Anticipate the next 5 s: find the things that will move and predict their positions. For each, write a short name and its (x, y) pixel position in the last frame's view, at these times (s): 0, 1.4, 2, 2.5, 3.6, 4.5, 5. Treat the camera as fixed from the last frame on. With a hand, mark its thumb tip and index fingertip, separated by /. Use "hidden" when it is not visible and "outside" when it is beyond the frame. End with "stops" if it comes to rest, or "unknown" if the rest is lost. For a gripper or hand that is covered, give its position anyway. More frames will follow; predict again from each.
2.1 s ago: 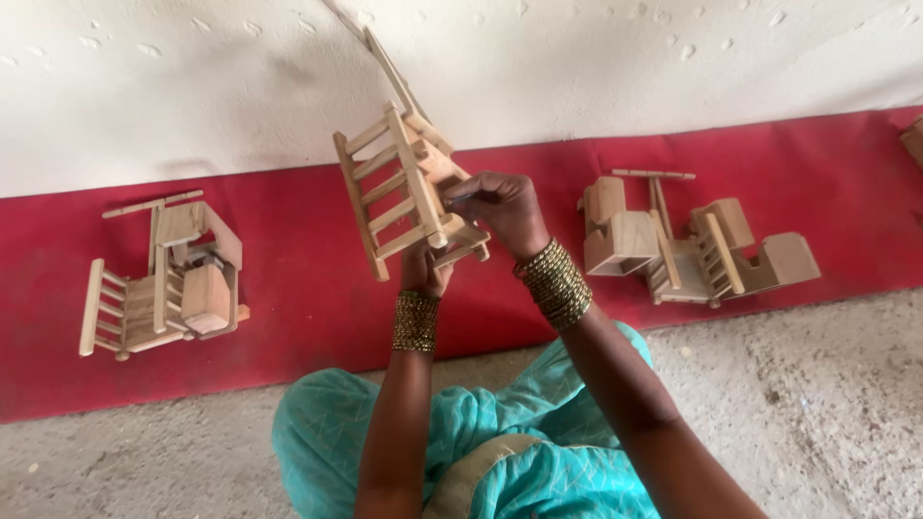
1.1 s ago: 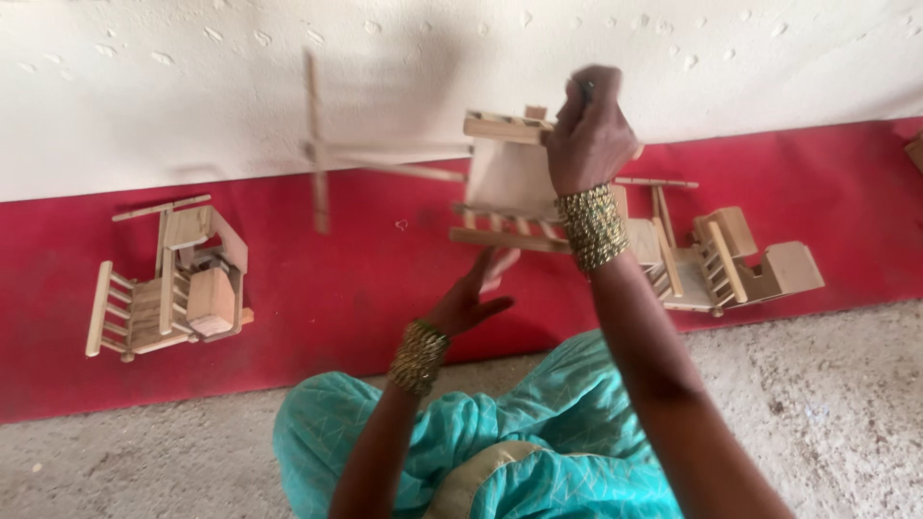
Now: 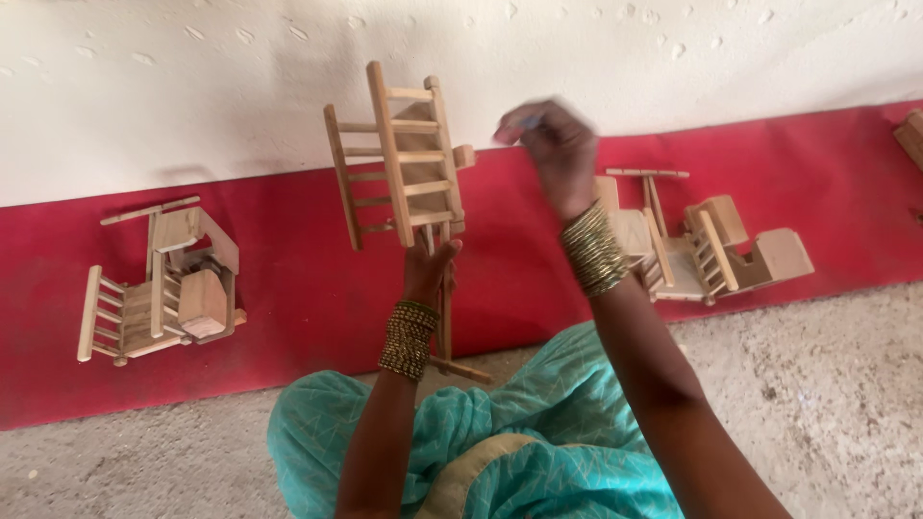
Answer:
wooden toy cart with slatted sides: (411, 161) (394, 123) (435, 195) (443, 246) (448, 249) stops
small piece of sandpaper: (525, 124) (484, 126) (511, 183) (483, 231) hidden hidden hidden
left hand: (458, 242)/(445, 230) (453, 200)/(435, 188) (459, 244)/(436, 237) (458, 304)/(435, 300) (424, 233)/(405, 226) stops
right hand: (519, 117)/(516, 118) (478, 124)/(475, 119) (509, 176)/(506, 174) (481, 229)/(478, 223) (428, 246)/(424, 231) (420, 219)/(415, 217) (441, 234)/(436, 230)

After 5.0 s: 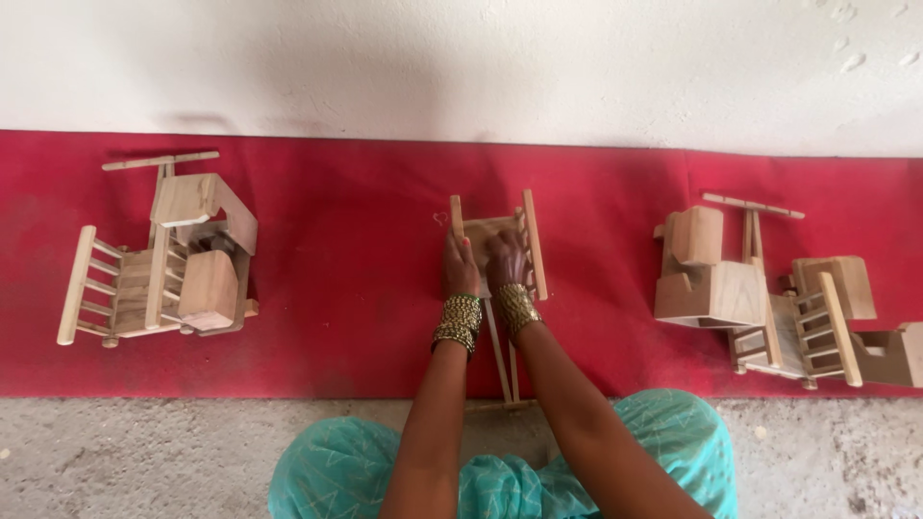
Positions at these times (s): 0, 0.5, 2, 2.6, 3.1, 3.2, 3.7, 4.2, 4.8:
wooden toy cart with slatted sides: (492, 251) (489, 248) (454, 238) (462, 243) (497, 274) (506, 278) (629, 242) (874, 277) (795, 263)
left hand: (463, 230)/(450, 219) (458, 242)/(443, 214) (452, 250)/(414, 256) (454, 280)/(422, 259) (507, 282)/(495, 290) (518, 288)/(510, 288) (477, 257)/(486, 248) (322, 307)/(318, 294) (314, 286)/(307, 270)
right hand: (487, 233)/(483, 227) (489, 297)/(483, 296) (543, 279)/(541, 278) (537, 253)/(535, 248) (544, 256)/(524, 265) (530, 255)/(528, 270) (659, 213)/(667, 210) (905, 243)/(906, 265) (826, 234)/(821, 248)

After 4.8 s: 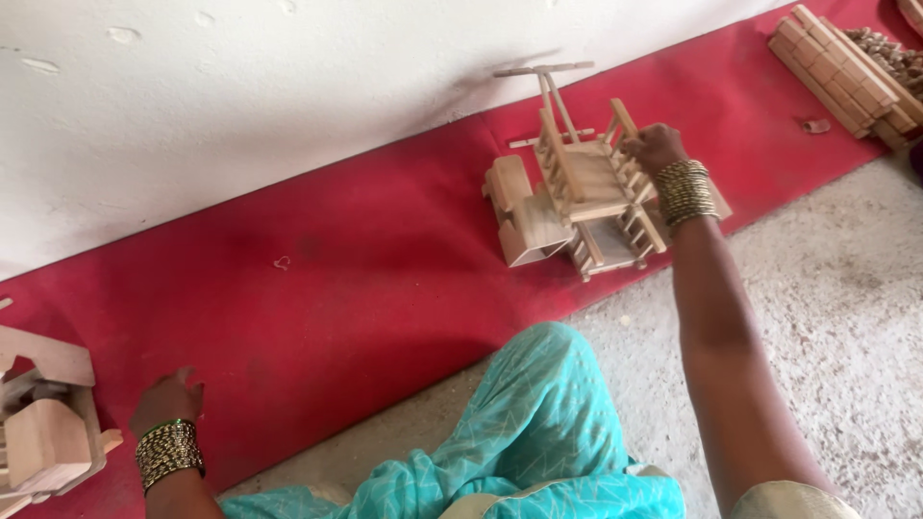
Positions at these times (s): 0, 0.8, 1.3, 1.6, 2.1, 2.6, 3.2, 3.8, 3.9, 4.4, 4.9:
wooden toy tractor body: (43, 411) (53, 372) (104, 347) (245, 268) (349, 263) (356, 262) stops
small piece of sandpaper: hidden hidden hidden hidden hidden hidden (353, 258) (369, 282) (372, 286) (387, 308) (364, 273)
left hand: (203, 380)/(189, 367) (129, 395)/(27, 422) (164, 363)/(97, 402) (288, 291)/(244, 313) (396, 297)/(342, 266) (381, 296)/(352, 268) (382, 302)/(347, 269) (371, 311)/(349, 254) (375, 328)/(349, 261) (371, 320)/(354, 256) (363, 302)/(335, 248)
right hand: (622, 136)/(625, 149) (590, 166)/(582, 138) (496, 184)/(485, 181) (428, 261)/(414, 258) (354, 263)/(356, 266) (353, 297)/(355, 301) (353, 262)/(353, 268) (371, 269)/(370, 272) (376, 266)/(372, 268) (387, 300)/(378, 299) (355, 274)/(352, 263)

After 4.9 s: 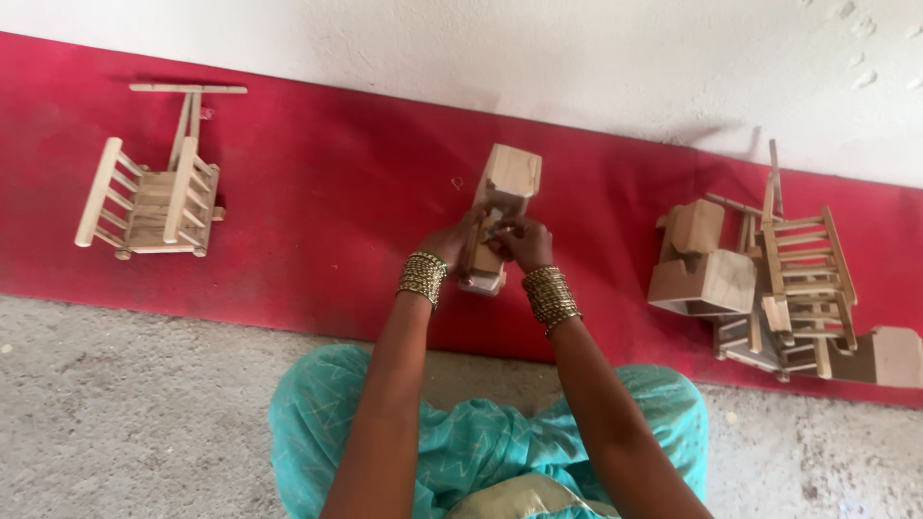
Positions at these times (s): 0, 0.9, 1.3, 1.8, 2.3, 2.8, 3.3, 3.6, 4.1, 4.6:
wooden toy tractor body: (500, 213) (499, 213) (500, 214) (500, 213) (521, 216) (506, 223) (522, 220) (524, 219) (543, 222) (504, 236)
small piece of sandpaper: (499, 231) (492, 210) (496, 211) (515, 242) hidden hidden hidden (549, 253) (550, 262) (550, 270)
left hand: (476, 254)/(485, 195) (469, 255)/(480, 199) (472, 257)/(478, 196) (487, 264)/(503, 209) (552, 274)/(535, 203) (529, 292)/(509, 211) (535, 257)/(529, 202) (536, 282)/(528, 211) (547, 264)/(565, 228) (482, 279)/(500, 261)
right hand: (492, 226)/(494, 216) (476, 210)/(478, 215) (488, 214)/(487, 221) (513, 236)/(510, 234) (547, 243)/(546, 238) (527, 233)/(522, 236) (544, 234)/(539, 240) (548, 250)/(546, 246) (561, 267)/(559, 255) (550, 267)/(547, 258)

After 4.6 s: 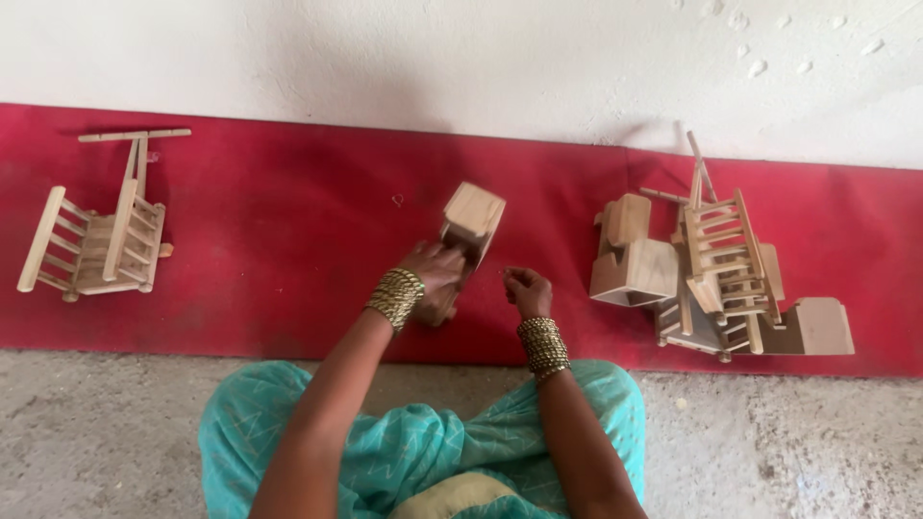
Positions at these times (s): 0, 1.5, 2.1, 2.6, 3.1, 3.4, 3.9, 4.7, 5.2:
wooden toy tractor body: (460, 248) (464, 241) (467, 245) (477, 244) (473, 247) (471, 249) (513, 259) (461, 244) (458, 248)
small piece of sandpaper: (508, 277) hidden hidden hidden hidden hidden (563, 217) (531, 232) (478, 255)
left hand: (443, 292)/(459, 273) (504, 239)/(452, 178) (488, 230)/(500, 188) (479, 257)/(453, 217) (469, 256)/(445, 217) (464, 258)/(440, 218) (510, 293)/(487, 231) (468, 257)/(439, 212) (455, 285)/(432, 240)
right hand: (507, 273)/(504, 266) (478, 193)/(480, 198) (528, 240)/(530, 230) (511, 226)/(511, 220) (500, 227)/(499, 224) (505, 229)/(501, 225) (567, 217)/(559, 208) (530, 232)/(530, 224) (478, 264)/(476, 262)

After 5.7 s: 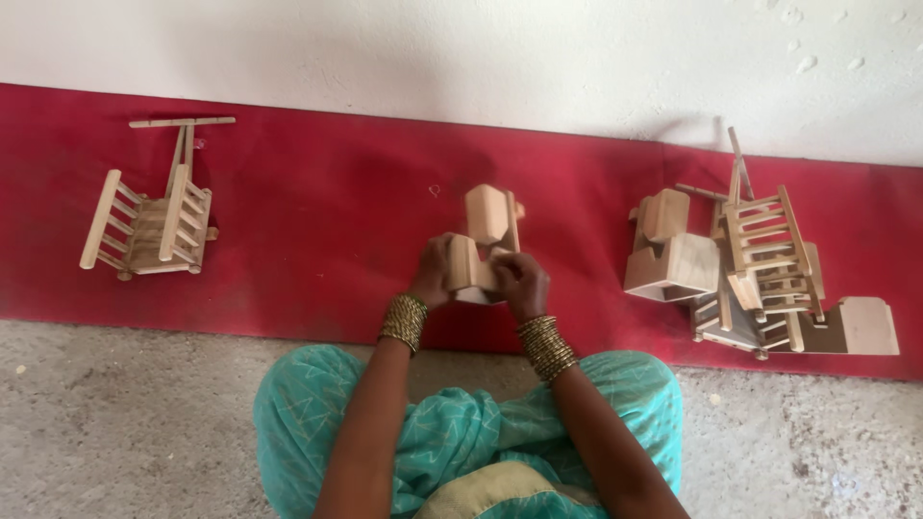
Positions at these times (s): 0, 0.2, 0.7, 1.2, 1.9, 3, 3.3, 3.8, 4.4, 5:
wooden toy tractor body: (485, 242) (483, 245) (467, 252) (471, 253) (499, 257) (501, 275) (503, 275) (501, 259) stops
small piece of sandpaper: (499, 255) (500, 240) (504, 202) (506, 203) hidden hidden hidden (546, 220) (543, 208) (525, 211)
left hand: (472, 282)/(460, 226) (457, 282)/(459, 223) (425, 282)/(423, 226) (427, 282)/(433, 229) (487, 304)/(493, 238) (492, 269)/(484, 237) (482, 251)/(486, 242) (478, 235)/(480, 227) stops
right hand: (503, 265)/(503, 258) (535, 261)/(535, 250) (498, 192)/(501, 189) (502, 193)/(501, 194) (519, 260)/(518, 246) (511, 261)/(505, 249) (532, 251)/(532, 239) (550, 219)/(551, 205) (548, 209)/(540, 210) (546, 207)/(527, 208)

